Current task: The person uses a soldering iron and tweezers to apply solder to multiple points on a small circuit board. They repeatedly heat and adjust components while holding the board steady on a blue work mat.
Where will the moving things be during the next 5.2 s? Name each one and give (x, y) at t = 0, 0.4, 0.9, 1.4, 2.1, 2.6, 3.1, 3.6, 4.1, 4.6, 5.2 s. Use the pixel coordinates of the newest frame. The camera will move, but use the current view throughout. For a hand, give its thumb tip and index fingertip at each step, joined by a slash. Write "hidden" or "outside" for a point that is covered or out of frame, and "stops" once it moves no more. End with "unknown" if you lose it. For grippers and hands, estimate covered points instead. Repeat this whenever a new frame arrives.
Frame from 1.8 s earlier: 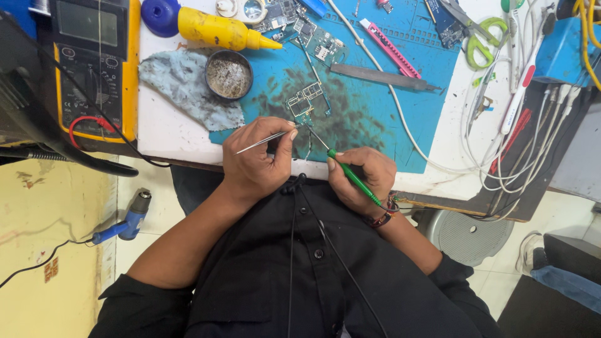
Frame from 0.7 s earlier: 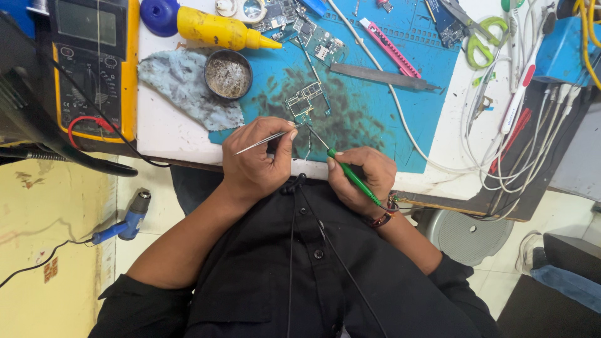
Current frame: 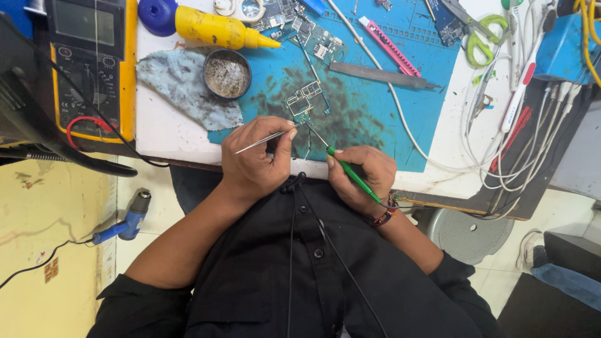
green-handled soldering iron: (347, 170) (347, 170) (347, 170) (347, 171) (348, 170) (348, 170) (348, 171) (348, 170) (348, 167) (357, 161) (372, 78)
metal tweezers: (266, 139) (266, 139) (266, 139) (266, 139) (266, 139) (265, 139) (265, 138) (266, 138) (265, 139) (254, 130) (248, 136)
left hand: (292, 132)/(286, 127) (292, 131)/(286, 127) (292, 131)/(288, 127) (292, 131)/(286, 127) (291, 131)/(287, 126) (292, 131)/(286, 127) (291, 131)/(286, 126) (291, 131)/(287, 126) (291, 130)/(285, 126) (287, 127)/(280, 122) (269, 139)/(280, 144)
right hand: (330, 157)/(340, 154) (330, 157)/(339, 155) (329, 157)/(340, 155) (330, 158)/(341, 156) (330, 157)/(339, 156) (329, 157)/(339, 155) (329, 157)/(339, 155) (329, 156)/(339, 154) (331, 155)/(341, 152) (339, 149)/(342, 139) (354, 89)/(366, 59)

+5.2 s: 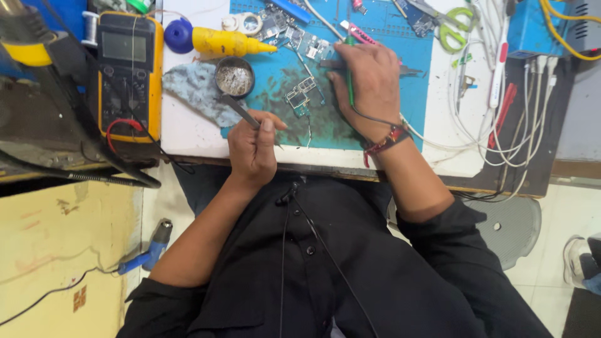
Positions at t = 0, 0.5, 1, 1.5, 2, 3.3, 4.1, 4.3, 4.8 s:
green-handled soldering iron: (350, 64) (346, 46) (328, 76) (330, 89) (328, 81) (313, 12) (367, 33) (432, 43) (400, 103)
metal tweezers: (249, 118) (252, 120) (239, 124) (238, 123) (233, 119) (236, 122) (274, 119) (267, 117) (248, 111)
green circuit board with long narrow arm: (300, 94) (300, 94) (300, 94) (312, 94) (311, 86) (313, 86) (313, 86) (320, 86) (299, 39)
flat metal file: (368, 68) (368, 57) (367, 45) stops
pink utility knife: (364, 38) (359, 11) (370, 27) stops
left hand: (266, 119)/(277, 126) (272, 121)/(278, 128) (258, 119)/(269, 122) (259, 118)/(266, 121) (256, 112)/(267, 107) (263, 114)/(269, 108) (290, 111)/(272, 123) (326, 112)/(302, 101) (306, 68)/(291, 57)
right hand: (338, 76)/(342, 47) (327, 61)/(332, 30) (317, 96)/(311, 58) (304, 110)/(315, 72) (303, 98)/(314, 66) (301, 16)/outside (347, 26)/outside (394, 35)/(446, 4) (369, 91)/(403, 70)

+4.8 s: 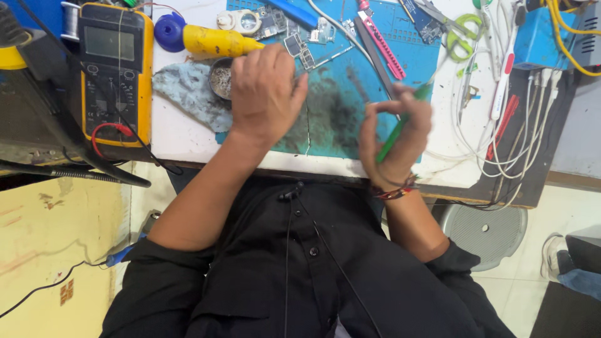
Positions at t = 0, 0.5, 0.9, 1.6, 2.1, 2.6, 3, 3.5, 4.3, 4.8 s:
green-handled soldering iron: (404, 122) (362, 120) (329, 112) (349, 147) (347, 150) (347, 149) (348, 149) (372, 141) (350, 151) (344, 151)
metal tweezers: (245, 127) (220, 123) (224, 152) (263, 120) (269, 126) stops
green circuit board with long narrow arm: (299, 50) (287, 44) stops
small black circuit board: hidden (316, 103) (298, 98) (290, 89) stops
left hand: (306, 79)/(290, 69) (242, 117)/(250, 111) (253, 133)/(248, 119) (291, 114)/(289, 105) (294, 114)/(295, 106) stops
right hand: (371, 106)/(408, 91) (332, 132)/(355, 100) (306, 124)/(319, 92) (340, 140)/(343, 126) (334, 141)/(342, 136) (334, 140)/(341, 136) (335, 139)/(343, 136) (358, 128)/(363, 128) (339, 141)/(346, 135) (331, 140)/(340, 137)

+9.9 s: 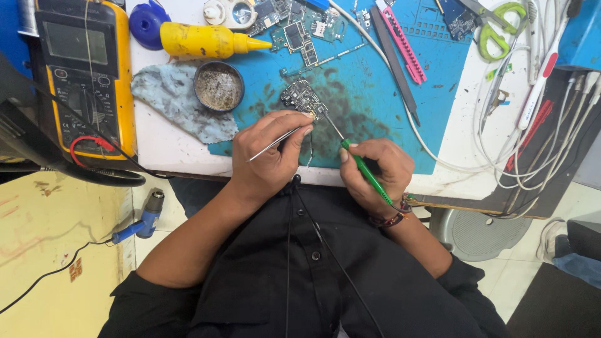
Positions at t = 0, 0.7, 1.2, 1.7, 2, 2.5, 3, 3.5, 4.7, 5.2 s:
green-handled soldering iron: (360, 164) (360, 164) (365, 155) (346, 141) (334, 113) (331, 116) (363, 101) (392, 139) (375, 156) (375, 155)
metal tweezers: (277, 141) (278, 141) (258, 139) (235, 137) (230, 138) (217, 146) (223, 145) (267, 124) (286, 131) (285, 132)
small black circuit board: (302, 98) (302, 98) (302, 98) (311, 100) (309, 101) (308, 109) (331, 95) (335, 83) stops
left hand: (307, 126)/(307, 118) (308, 127)/(309, 119) (295, 129)/(291, 118) (270, 128)/(263, 114) (264, 127)/(257, 113) (250, 135)/(244, 122) (259, 134)/(251, 121) (303, 119)/(300, 109) (316, 120)/(316, 109) (317, 120)/(316, 109)
right hand: (344, 150)/(354, 149) (345, 151)/(355, 149) (345, 147)/(351, 127) (321, 148)/(330, 117) (309, 139)/(319, 89) (308, 142)/(317, 95) (313, 120)/(352, 77) (385, 131)/(388, 102) (360, 143)/(367, 140) (359, 142)/(367, 139)

